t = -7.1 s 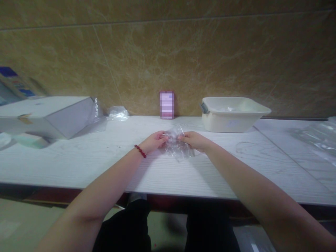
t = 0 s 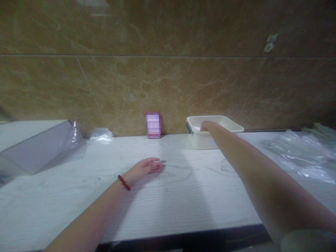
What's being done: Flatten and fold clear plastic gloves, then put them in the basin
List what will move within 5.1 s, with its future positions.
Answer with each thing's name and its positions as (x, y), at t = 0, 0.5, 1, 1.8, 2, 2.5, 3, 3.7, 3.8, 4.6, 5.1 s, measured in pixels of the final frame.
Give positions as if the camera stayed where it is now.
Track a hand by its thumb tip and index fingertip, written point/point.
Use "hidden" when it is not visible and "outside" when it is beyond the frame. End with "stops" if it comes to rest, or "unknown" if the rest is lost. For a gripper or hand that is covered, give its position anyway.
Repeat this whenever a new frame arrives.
left hand: (157, 164)/(160, 160) (157, 164)/(160, 160) (157, 164)/(160, 160) (157, 165)/(159, 161) (155, 163)/(157, 160) (145, 154)/(146, 150) (114, 150)/(116, 147) (64, 164)/(64, 165) (66, 162)/(66, 163) (83, 156)/(75, 155) (82, 158)/(83, 157)

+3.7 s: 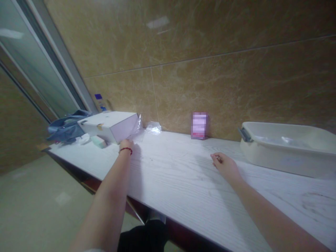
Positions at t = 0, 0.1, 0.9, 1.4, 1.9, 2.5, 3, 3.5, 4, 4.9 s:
clear plastic glove: (136, 137) (136, 137) (136, 137) (139, 136) (139, 136) (139, 137) (142, 137) (158, 136) (189, 148) (206, 167)
left hand: (133, 142)/(133, 143) (135, 141)/(134, 142) (143, 140)/(139, 138) (142, 141)/(143, 141) (144, 141)/(141, 139) (137, 138)/(137, 139) (136, 133)/(136, 137) (151, 130)/(151, 134) (177, 135)/(177, 140) (195, 152)/(197, 157)
right hand: (212, 156)/(211, 158) (212, 156)/(212, 159) (211, 156)/(212, 159) (211, 156)/(212, 159) (211, 156)/(212, 159) (211, 156)/(212, 159) (212, 156)/(212, 158) (211, 156)/(211, 159) (206, 161)/(206, 156) (214, 160)/(213, 161)

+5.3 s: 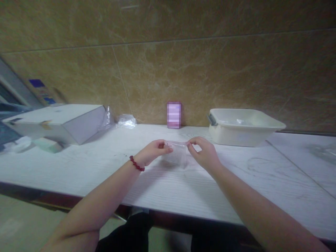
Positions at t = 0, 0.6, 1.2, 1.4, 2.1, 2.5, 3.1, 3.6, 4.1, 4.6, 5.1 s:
left hand: (173, 150)/(173, 148) (169, 144)/(167, 146) (169, 143)/(166, 148) (169, 143)/(166, 148) (170, 147)/(169, 152) (171, 149)/(168, 156) (169, 147)/(164, 154) (167, 144)/(166, 149) (166, 143)/(167, 149) (168, 151)/(171, 147) (168, 146)/(167, 143)
right hand: (189, 144)/(188, 146) (195, 139)/(194, 141) (193, 145)/(190, 134) (192, 147)/(184, 140) (191, 146)/(189, 144) (191, 146)/(189, 145) (192, 146)/(190, 146) (191, 146)/(190, 143) (188, 144)/(188, 145) (194, 139)/(194, 139) (195, 143)/(193, 141)

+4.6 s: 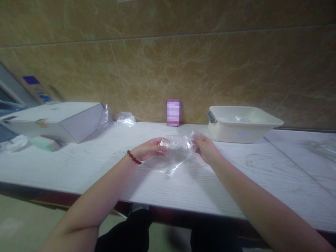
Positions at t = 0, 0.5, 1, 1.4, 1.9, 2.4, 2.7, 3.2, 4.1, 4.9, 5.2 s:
clear plastic glove: (177, 150) (178, 148) (176, 150) (177, 150) (168, 144) (178, 141) (186, 143) (192, 141) (176, 144) (178, 117) (175, 136)
left hand: (167, 148)/(171, 145) (167, 143)/(166, 140) (161, 136)/(163, 141) (157, 137)/(161, 144) (155, 134)/(165, 132) (156, 134)/(169, 135) (152, 129)/(161, 131) (147, 126)/(158, 126) (165, 121)/(164, 119) (160, 109)/(162, 108) (163, 133)/(165, 131)
right hand: (193, 136)/(193, 136) (194, 140)/(193, 138) (192, 140)/(192, 141) (194, 140)/(196, 136) (172, 166)/(175, 149) (186, 140)/(184, 140) (188, 130)/(184, 132) (192, 123)/(185, 128) (189, 118)/(189, 118) (196, 112)/(190, 107) (195, 139)/(186, 133)

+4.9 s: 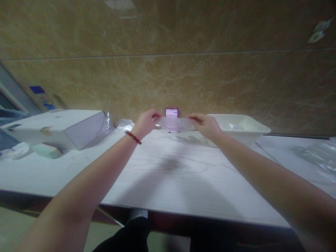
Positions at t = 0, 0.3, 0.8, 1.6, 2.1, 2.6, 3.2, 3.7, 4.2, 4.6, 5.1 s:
clear plastic glove: (176, 126) (173, 143) (175, 156) (177, 162) (176, 165) stops
left hand: (160, 119)/(161, 118) (162, 140)/(164, 139) (166, 167)/(169, 167) (165, 177)/(168, 174) (169, 195)/(172, 176) (197, 217)/(195, 181) (194, 224)/(194, 184) unknown
right hand: (192, 122)/(186, 117) (192, 146)/(183, 140) (189, 169)/(181, 165) (190, 182)/(183, 178) (195, 191)/(186, 177) (180, 164)/(173, 158) (177, 167)/(170, 158) unknown

